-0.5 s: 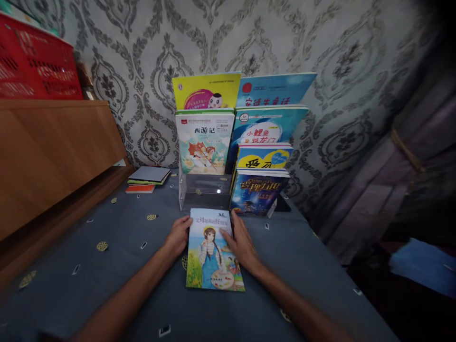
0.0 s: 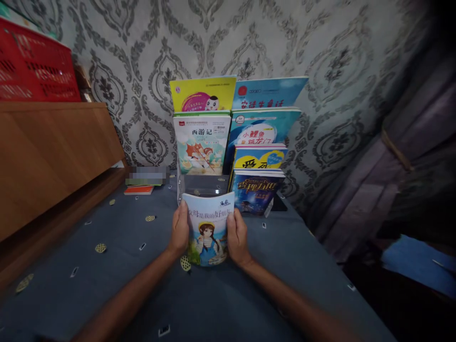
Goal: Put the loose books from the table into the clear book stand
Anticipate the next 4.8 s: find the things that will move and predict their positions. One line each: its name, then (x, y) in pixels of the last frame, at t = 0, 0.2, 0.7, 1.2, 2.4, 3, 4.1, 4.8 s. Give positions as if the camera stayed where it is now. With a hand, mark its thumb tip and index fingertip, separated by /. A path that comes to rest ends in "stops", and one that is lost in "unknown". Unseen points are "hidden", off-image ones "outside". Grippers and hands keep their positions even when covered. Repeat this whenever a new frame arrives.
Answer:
paperback with a girl in a straw hat on the cover: (208, 231) (209, 232) (211, 232) (212, 232) (202, 224) (198, 217) (196, 205) (198, 201)
left hand: (185, 198)/(194, 204) (189, 208)/(199, 211) (201, 221)/(196, 217) (201, 220)/(199, 216) (184, 238)/(189, 224) (179, 220)/(184, 218) (178, 209)/(186, 205) (180, 207)/(188, 198)
right hand: (228, 214)/(223, 222) (227, 225)/(219, 223) (226, 235)/(224, 231) (226, 235)/(225, 229) (227, 225)/(221, 228) (218, 217)/(211, 210) (212, 209)/(208, 203) (212, 204)/(208, 202)

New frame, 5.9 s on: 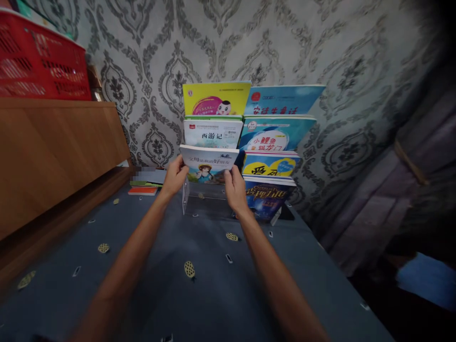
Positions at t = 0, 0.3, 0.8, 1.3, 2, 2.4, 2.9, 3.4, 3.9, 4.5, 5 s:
paperback with a girl in a straw hat on the cover: (207, 166) (205, 170) (206, 172) (205, 172) (205, 172) (205, 172) (205, 173) (206, 173) (205, 175) stops
left hand: (188, 168)/(192, 163) (188, 172)/(193, 165) (188, 172)/(188, 167) (188, 171)/(187, 169) (187, 169)/(187, 169) (186, 165)/(187, 169) (187, 163)/(184, 172) (187, 166)/(185, 174) (187, 169)/(186, 175) (170, 187)/(171, 188) (167, 188)/(164, 179)
right hand: (226, 169)/(221, 169) (221, 173)/(217, 172) (220, 177)/(225, 162) (219, 178)/(223, 163) (220, 178)/(223, 163) (220, 178)/(224, 165) (223, 178)/(225, 164) (223, 177)/(224, 163) (223, 176)/(228, 158) (218, 180)/(212, 164) (177, 245)/(172, 245)

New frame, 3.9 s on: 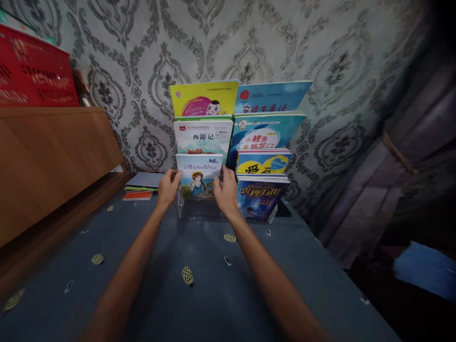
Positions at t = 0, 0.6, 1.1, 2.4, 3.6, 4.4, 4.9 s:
thin gray notebook: (145, 180) (145, 180) (147, 180) (141, 198) (175, 272) (202, 278) (201, 275)
left hand: (180, 172)/(179, 178) (164, 191)/(165, 192) (163, 192)/(158, 183) (146, 210)/(150, 209) (214, 305)/(209, 293) (211, 277)/(214, 266) (190, 230)/(190, 231)
right hand: (217, 177)/(220, 158) (210, 182)/(203, 166) (174, 251)/(169, 251) (173, 250)/(169, 254) (204, 245)/(195, 241) (215, 252)/(205, 250) (213, 253)/(206, 252)

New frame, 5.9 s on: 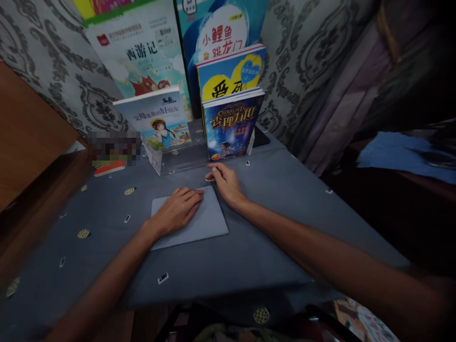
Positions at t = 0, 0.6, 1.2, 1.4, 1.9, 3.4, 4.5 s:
thin gray notebook: (187, 217) (187, 217) (187, 217) (187, 217) (187, 217) (187, 217) (188, 202)
left hand: (199, 205)/(204, 202) (204, 199)/(205, 202) (160, 208)/(165, 205) (153, 210)/(158, 207) (158, 236)/(160, 206) (214, 245)/(226, 232) (204, 223)/(208, 206)
right hand: (212, 168)/(205, 168) (209, 171)/(203, 170) (206, 178)/(202, 181) (205, 178)/(201, 181) (204, 181)/(200, 181) (207, 176)/(202, 178) (209, 174)/(203, 175)

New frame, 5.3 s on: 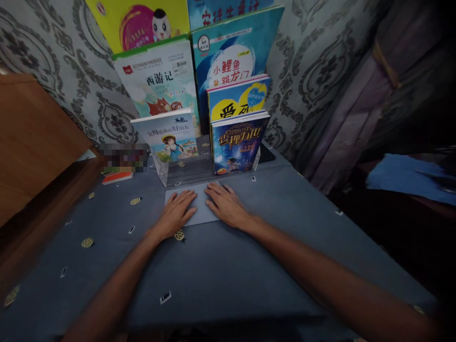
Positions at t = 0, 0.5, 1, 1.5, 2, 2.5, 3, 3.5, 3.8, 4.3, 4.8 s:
thin gray notebook: (197, 203) (197, 204) (195, 203) (193, 197) (187, 189) (187, 198) (201, 213) stops
left hand: (195, 208)/(196, 195) (187, 203)/(189, 192) (209, 224)/(206, 207) (197, 208)/(195, 212) (167, 188)/(166, 202) (166, 185)/(165, 192) (177, 201)/(173, 211) (180, 202)/(182, 197) stops

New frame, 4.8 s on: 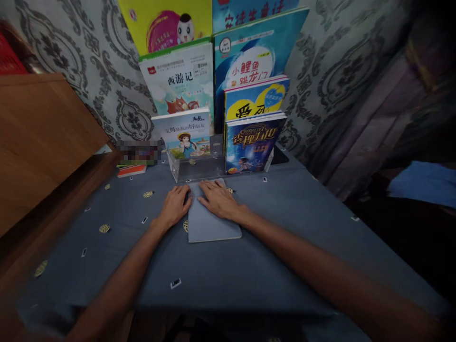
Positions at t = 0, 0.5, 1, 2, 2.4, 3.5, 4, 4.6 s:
left hand: (191, 197)/(192, 194) (191, 198)/(192, 195) (190, 198)/(191, 195) (191, 198)/(191, 196) (190, 198)/(191, 195) (190, 199)/(192, 194) (218, 221)/(230, 215) (216, 227)/(222, 243)
right hand: (198, 197)/(196, 186) (213, 194)/(210, 183) (214, 205)/(210, 193) (197, 241)/(187, 237) (203, 246)/(190, 241) (221, 191)/(212, 186) (221, 192)/(212, 186) (221, 196)/(214, 188)

